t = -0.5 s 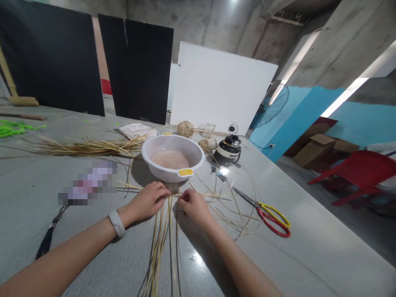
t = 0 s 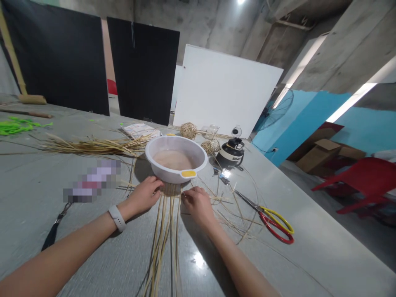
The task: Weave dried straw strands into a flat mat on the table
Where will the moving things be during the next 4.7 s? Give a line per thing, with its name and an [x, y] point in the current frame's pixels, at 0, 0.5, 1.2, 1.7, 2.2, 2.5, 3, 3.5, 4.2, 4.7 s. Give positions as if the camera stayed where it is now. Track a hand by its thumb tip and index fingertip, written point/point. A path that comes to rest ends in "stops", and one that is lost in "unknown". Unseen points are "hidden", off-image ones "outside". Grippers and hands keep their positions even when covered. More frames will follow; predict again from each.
left hand: [159, 191]/[164, 190] [160, 191]/[164, 192] [165, 195]/[166, 192] [163, 194]/[168, 192] [165, 197]/[168, 196] [165, 197]/[169, 198] [166, 198]/[170, 199] [165, 199]/[171, 200] [169, 205]/[171, 201] [170, 207]/[174, 197]
right hand: [185, 197]/[182, 196] [182, 198]/[180, 190] [174, 199]/[177, 187] [185, 200]/[178, 198] [177, 205]/[178, 207] [179, 203]/[178, 205] [174, 204]/[176, 206] [173, 209]/[173, 208] [175, 222]/[174, 220] [180, 204]/[182, 207]

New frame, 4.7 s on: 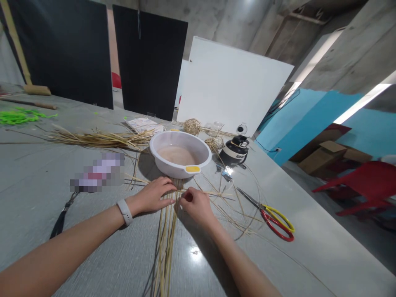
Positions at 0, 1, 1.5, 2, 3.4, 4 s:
left hand: [174, 201]/[177, 192] [173, 202]/[178, 191] [174, 202]/[183, 192] [176, 208]/[185, 196] [180, 186]/[167, 200] [186, 190]/[180, 202]
right hand: [184, 199]/[185, 201] [179, 199]/[182, 201] [183, 197]/[184, 201] [213, 184]/[215, 185] [189, 201]/[189, 203] [191, 198]/[191, 202]

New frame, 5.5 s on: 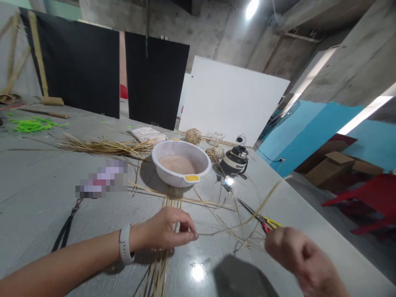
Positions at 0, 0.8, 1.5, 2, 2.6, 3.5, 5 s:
single dried straw strand: [234, 227] [180, 232] [178, 223] [183, 202] stops
left hand: [196, 238]/[194, 239] [154, 233]/[151, 225] [155, 216]/[150, 211] [162, 201]/[163, 196] [167, 196]/[163, 194] [168, 251]/[170, 249] [173, 219]/[173, 220]
right hand: [310, 274]/[304, 275] [204, 234]/[207, 243] [208, 228]/[210, 237] [175, 211]/[171, 205] [173, 200]/[176, 203] stops

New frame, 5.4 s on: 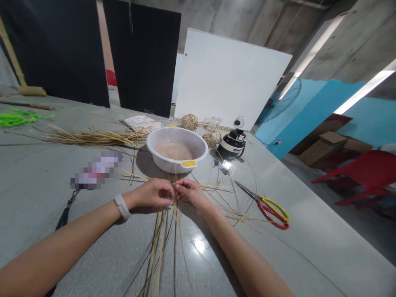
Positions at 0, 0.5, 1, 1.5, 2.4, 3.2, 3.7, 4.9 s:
single dried straw strand: [181, 188] [181, 187] [181, 187] [182, 187] [182, 186] [181, 185] [176, 192] [177, 195]
left hand: [172, 202]/[172, 200] [170, 194]/[172, 195] [168, 200]/[170, 200] [161, 221]/[169, 202] [166, 232]/[168, 210] [174, 180]/[168, 187] [171, 178]/[169, 187] [153, 190]/[148, 195]
right hand: [173, 185]/[175, 188] [174, 185]/[176, 188] [177, 183]/[178, 185] [176, 183]/[178, 184] [175, 184]/[177, 184] [177, 185]/[178, 185] [170, 198]/[167, 197] [192, 199]/[194, 202]

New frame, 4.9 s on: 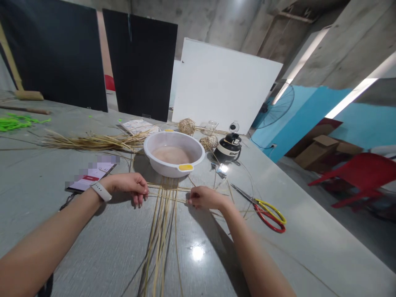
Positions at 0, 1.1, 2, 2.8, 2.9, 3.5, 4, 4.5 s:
left hand: [150, 194]/[144, 200] [146, 194]/[141, 196] [145, 192]/[141, 194] [150, 179]/[154, 179] [149, 164]/[154, 174] [151, 218]/[160, 216] [156, 225]/[162, 230] [149, 227]/[151, 223]
right hand: [189, 203]/[191, 206] [198, 178]/[196, 180] [206, 189]/[204, 193] [162, 196]/[161, 197] [162, 195]/[163, 197] [165, 191]/[168, 193] stops

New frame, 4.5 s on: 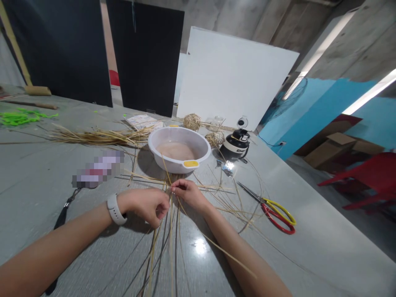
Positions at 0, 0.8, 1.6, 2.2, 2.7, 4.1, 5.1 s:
left hand: [153, 223]/[155, 219] [146, 245]/[154, 222] [151, 243]/[160, 237] [172, 216]/[171, 218] [168, 213]/[162, 218] [160, 173]/[167, 182] [158, 196]/[155, 197]
right hand: [170, 189]/[172, 190] [170, 189]/[172, 190] [170, 190]/[171, 190] [169, 190]/[173, 189] [170, 188]/[173, 188] [170, 195]/[171, 194] [177, 194]/[179, 194]

